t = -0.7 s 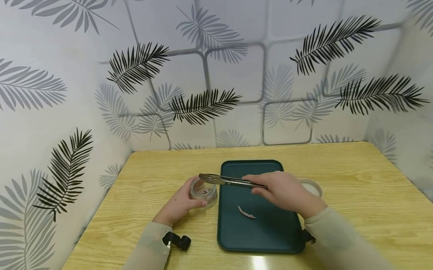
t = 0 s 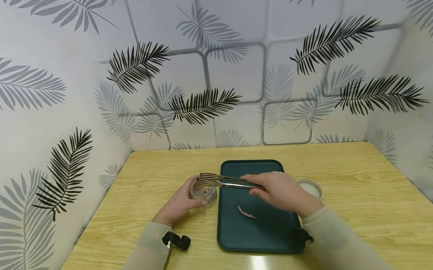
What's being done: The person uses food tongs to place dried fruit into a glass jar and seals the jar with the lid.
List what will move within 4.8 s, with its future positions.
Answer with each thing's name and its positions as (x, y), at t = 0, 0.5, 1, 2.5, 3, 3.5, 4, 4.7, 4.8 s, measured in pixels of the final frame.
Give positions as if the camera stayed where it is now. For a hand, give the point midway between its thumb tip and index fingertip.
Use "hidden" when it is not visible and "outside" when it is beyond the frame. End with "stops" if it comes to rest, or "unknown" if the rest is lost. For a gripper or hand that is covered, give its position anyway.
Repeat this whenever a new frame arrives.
metal food tongs: (237, 182) (253, 187) (271, 196) (276, 205) (272, 195) (263, 186) (245, 186) (240, 184) (241, 184)
curved dried fruit strip: (246, 214) (246, 214) (246, 214) (240, 204) (235, 191) (226, 183) (208, 184) hidden hidden
right hand: (243, 182) (260, 186) (278, 195) (283, 202) (280, 193) (269, 186) (253, 184) (245, 183) (246, 182)

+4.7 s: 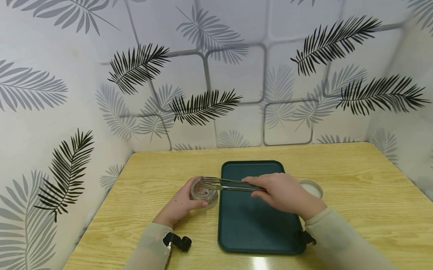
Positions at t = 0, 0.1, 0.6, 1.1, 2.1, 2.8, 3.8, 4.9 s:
metal food tongs: (240, 185) (241, 185) (261, 173) (299, 171) (346, 186) (352, 190) stops
white round jar lid: (311, 190) (311, 190) (311, 190) (311, 190) (311, 190) (305, 192) (304, 193) (241, 186)
right hand: (246, 184) (247, 182) (266, 175) (300, 173) (334, 184) (305, 184) (296, 181) (236, 177)

